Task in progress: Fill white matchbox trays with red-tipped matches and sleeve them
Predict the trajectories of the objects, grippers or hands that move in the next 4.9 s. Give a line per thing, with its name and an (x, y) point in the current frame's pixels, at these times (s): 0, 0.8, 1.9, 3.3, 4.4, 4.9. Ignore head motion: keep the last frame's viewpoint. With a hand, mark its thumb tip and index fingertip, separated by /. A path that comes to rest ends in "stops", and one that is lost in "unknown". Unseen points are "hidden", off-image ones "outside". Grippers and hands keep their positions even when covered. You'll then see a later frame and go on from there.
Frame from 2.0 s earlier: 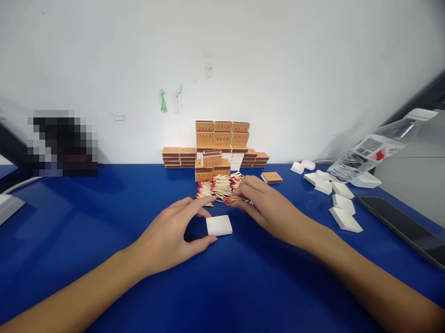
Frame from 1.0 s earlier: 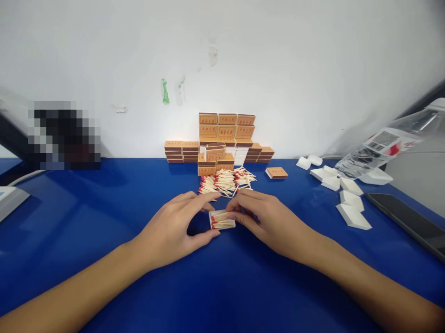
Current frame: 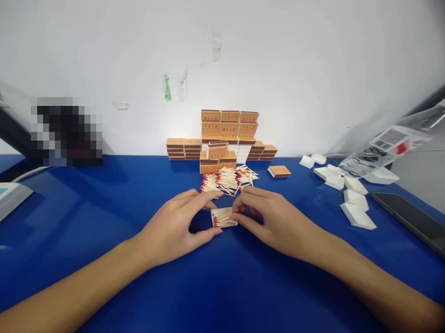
red-tipped match: hidden hidden (256, 201) (227, 214) hidden hidden
left hand: (218, 227)/(225, 194) (219, 228)/(226, 195) (218, 224)/(223, 198) (221, 228)/(228, 198) (222, 229)/(226, 207) (221, 230)/(225, 206)
right hand: (237, 214)/(237, 218) (232, 217)/(229, 220) (259, 196)/(262, 201) (238, 211)/(238, 216) (250, 195)/(250, 192) (247, 194)/(253, 197)

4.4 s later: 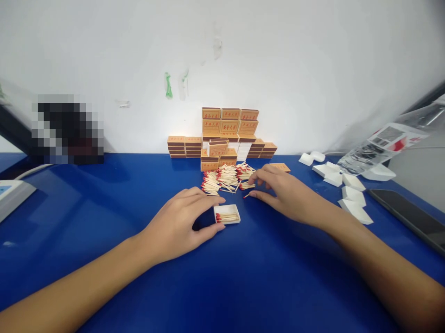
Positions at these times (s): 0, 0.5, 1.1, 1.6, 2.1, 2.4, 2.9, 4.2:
small bunch of red-tipped matches: (247, 186) (247, 190) (248, 190) (229, 215) hidden hidden hidden hidden
right hand: (250, 192)/(250, 189) (248, 191)/(253, 193) (249, 191)/(255, 197) (236, 208)/(237, 214) (247, 193)/(243, 194) (243, 199)/(239, 200) (255, 194)/(258, 201) (243, 196)/(245, 201)

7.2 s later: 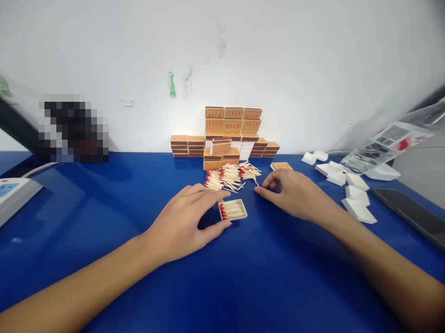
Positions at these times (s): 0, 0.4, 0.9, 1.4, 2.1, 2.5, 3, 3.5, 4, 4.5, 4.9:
red-tipped match: (257, 183) (260, 190) (235, 202) hidden hidden hidden hidden hidden hidden hidden hidden
red-tipped match: hidden hidden hidden hidden (244, 188) (230, 203) hidden hidden hidden hidden hidden
few red-tipped matches: hidden hidden hidden hidden hidden hidden hidden (250, 174) (252, 182) (233, 208) (234, 209)
right hand: (257, 185)/(266, 189) (263, 184)/(257, 186) (243, 199)/(244, 204) (249, 186)/(241, 185) (249, 185)/(238, 184) (233, 200)/(236, 203) (259, 174)/(264, 178) (249, 175)/(257, 182) (255, 180)/(266, 189) (238, 205)/(244, 209) (240, 209)/(239, 214)

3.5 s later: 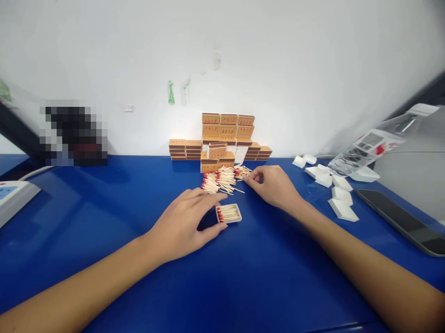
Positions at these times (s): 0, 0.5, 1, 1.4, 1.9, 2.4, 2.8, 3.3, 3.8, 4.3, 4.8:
few red-tipped matches: (245, 177) (246, 184) (228, 208) (229, 209) (228, 210) (229, 212) (228, 214) (228, 212) (228, 213) (228, 215) hidden
right hand: (244, 177)/(251, 185) (249, 182)/(259, 190) (233, 206)/(239, 210) (235, 209)/(234, 214) (238, 201)/(224, 201) (236, 204)/(233, 209) (240, 212)/(244, 217) (236, 211)/(238, 214) (239, 210)/(237, 212) (237, 211)/(236, 216) (253, 184)/(253, 187)

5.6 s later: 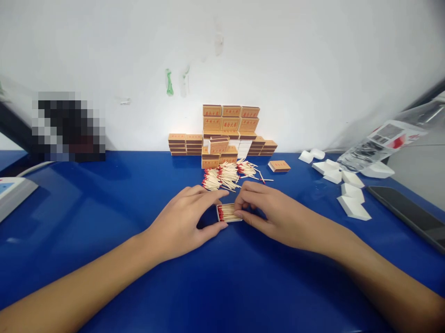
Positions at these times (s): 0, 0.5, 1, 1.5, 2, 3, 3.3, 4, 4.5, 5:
small bunch of red-tipped matches: hidden (229, 185) (228, 187) (238, 194) (226, 210) stops
right hand: (239, 210)/(240, 216) (235, 190)/(239, 191) (230, 187)/(235, 191) (241, 193)/(248, 199) (233, 210)/(237, 213) (232, 213)/(235, 218) (233, 212)/(237, 217) (238, 213)/(227, 223) (240, 215)/(224, 223) (240, 208)/(241, 212)

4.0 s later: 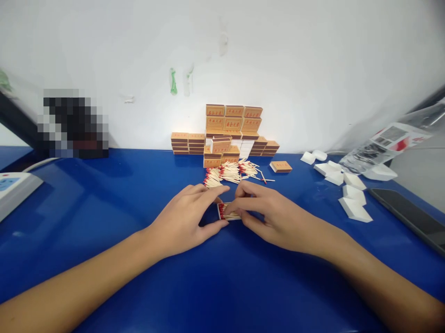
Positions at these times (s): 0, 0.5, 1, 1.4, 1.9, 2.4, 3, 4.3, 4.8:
red-tipped match: hidden hidden hidden hidden hidden hidden hidden (258, 179) (230, 206)
right hand: (240, 212)/(228, 221) (241, 214)/(225, 221) (241, 207)/(242, 211) (238, 207)/(239, 211) (234, 210)/(234, 215) (234, 208)/(234, 211) (244, 189)/(248, 192) (266, 176)/(269, 181) (236, 202)/(238, 208)

